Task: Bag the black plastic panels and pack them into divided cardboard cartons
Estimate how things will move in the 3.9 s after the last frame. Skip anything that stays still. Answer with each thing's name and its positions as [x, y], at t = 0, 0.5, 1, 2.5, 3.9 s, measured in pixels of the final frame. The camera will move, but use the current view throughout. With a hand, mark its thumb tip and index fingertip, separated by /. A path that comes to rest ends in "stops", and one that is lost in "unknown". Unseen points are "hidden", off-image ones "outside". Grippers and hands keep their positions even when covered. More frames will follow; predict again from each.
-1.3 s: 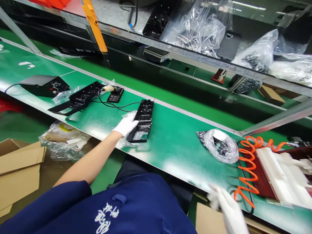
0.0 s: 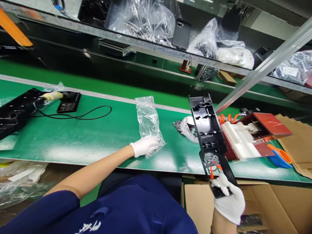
black plastic panel with window: [211, 143] [207, 148] [201, 145] [185, 163] [181, 156]
long clear plastic bag: [149, 125] [152, 136] [143, 121] [172, 138] [172, 138]
left hand: [157, 148]/[161, 147] [156, 117]/[154, 111] [138, 132]/[138, 133] [139, 142]/[148, 125] [140, 125]/[145, 120]
right hand: [227, 183]/[227, 186] [228, 186]/[228, 191] [227, 183]/[226, 189] [234, 181]/[226, 177] [240, 176]/[224, 175]

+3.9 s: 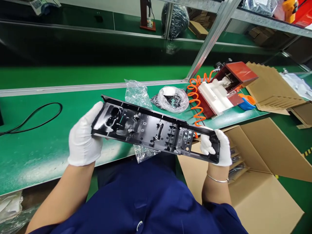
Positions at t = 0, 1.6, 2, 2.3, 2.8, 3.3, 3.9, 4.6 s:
black plastic panel with window: [156, 131] hidden [79, 127] [82, 125] [147, 133] [146, 133] [147, 134] [206, 119]
small black plastic insert: hidden hidden hidden [178, 98] [134, 100] [129, 103] [130, 106] hidden

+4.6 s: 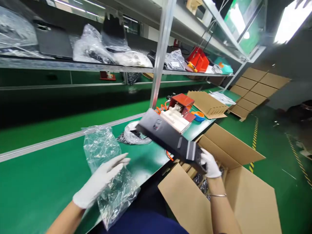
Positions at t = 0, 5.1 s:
black plastic panel with window: [172, 140] [185, 126]
left hand: [125, 164]/[127, 155] [78, 178]/[85, 172]
right hand: [196, 153]/[194, 149] [147, 158]/[146, 158]

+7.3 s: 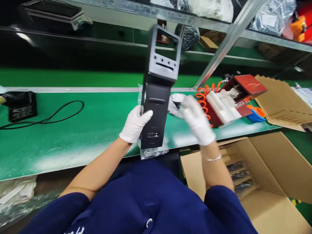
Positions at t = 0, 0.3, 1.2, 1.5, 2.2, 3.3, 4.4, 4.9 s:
black plastic panel with window: [159, 91] [132, 85] [158, 65] [155, 58] [159, 63] hidden [176, 124] [180, 129]
left hand: [154, 112]/[148, 113] [140, 107]/[135, 109] [159, 113]/[150, 96] [155, 112]/[148, 97] [155, 111]/[147, 94] unknown
right hand: [182, 108]/[184, 93] [147, 123]/[154, 110] [167, 111]/[173, 99] [164, 111]/[171, 97] [167, 108]/[171, 97] [161, 122]/[160, 123] [214, 127]/[221, 130] [218, 134]/[220, 140]

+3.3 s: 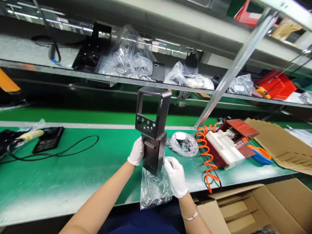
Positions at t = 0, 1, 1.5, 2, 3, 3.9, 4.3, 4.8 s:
black plastic panel with window: hidden [180, 162] [183, 168] [212, 172] [201, 174] [183, 171] [176, 165] [172, 163]
long clear plastic bag: [155, 182] [155, 182] [155, 182] [138, 140] [130, 141] [130, 140] [127, 135] [123, 134]
right hand: [166, 160]/[165, 161] [217, 168]/[225, 172] [223, 177]/[227, 185] [254, 198]/[260, 201] [237, 195]/[241, 194] [210, 183]/[212, 184] [202, 182]/[208, 192] [197, 178]/[203, 186]

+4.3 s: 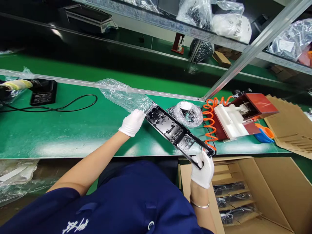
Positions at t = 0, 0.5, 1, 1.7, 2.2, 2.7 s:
black plastic panel with window: [178, 133] [173, 130] [167, 132] [153, 120] [150, 118] [149, 122]
long clear plastic bag: [126, 97] [120, 94] [118, 103] [137, 114] [143, 116] [147, 123]
left hand: [144, 115]/[143, 116] [139, 111]/[140, 114] [147, 120]/[147, 121] [169, 142]/[167, 142] [172, 136]/[170, 137] [172, 155]/[169, 156]
right hand: [202, 150]/[205, 158] [197, 147]/[201, 153] [191, 142]/[195, 147] [181, 135]/[183, 136] [175, 134]/[178, 132] unknown

